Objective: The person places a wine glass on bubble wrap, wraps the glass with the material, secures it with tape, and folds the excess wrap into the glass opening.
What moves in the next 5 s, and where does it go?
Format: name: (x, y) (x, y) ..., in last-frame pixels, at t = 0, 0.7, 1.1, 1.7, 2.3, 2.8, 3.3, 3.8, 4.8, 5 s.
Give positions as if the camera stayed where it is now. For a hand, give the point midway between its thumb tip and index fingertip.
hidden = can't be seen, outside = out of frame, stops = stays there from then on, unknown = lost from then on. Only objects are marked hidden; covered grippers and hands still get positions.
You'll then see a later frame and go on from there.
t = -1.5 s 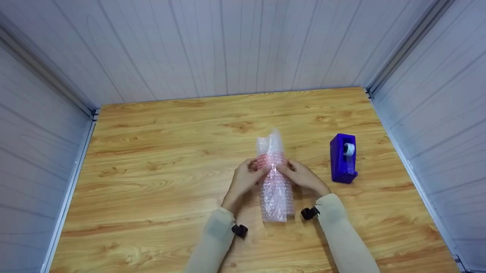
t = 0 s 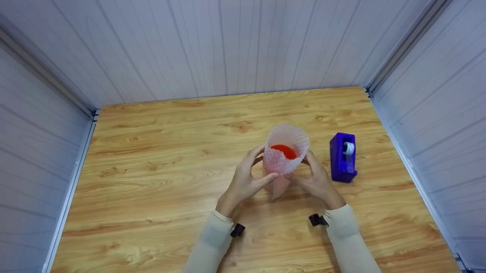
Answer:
left hand: (270, 159) (271, 165) (273, 168) (273, 170) (274, 168) (276, 171) stops
right hand: (288, 159) (290, 164) (288, 165) (288, 168) (289, 168) (288, 166) (294, 166) (289, 170) (278, 174) (277, 174)

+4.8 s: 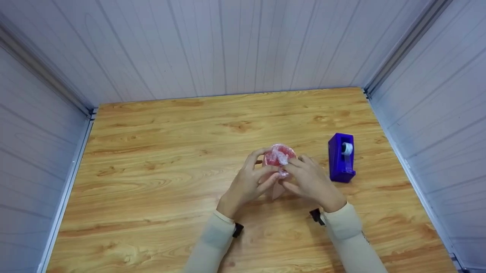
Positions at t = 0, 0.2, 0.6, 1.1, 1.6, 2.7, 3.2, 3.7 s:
left hand: (276, 172) (276, 172) (279, 162) (278, 160) (276, 160) (278, 162) (278, 172) (271, 177)

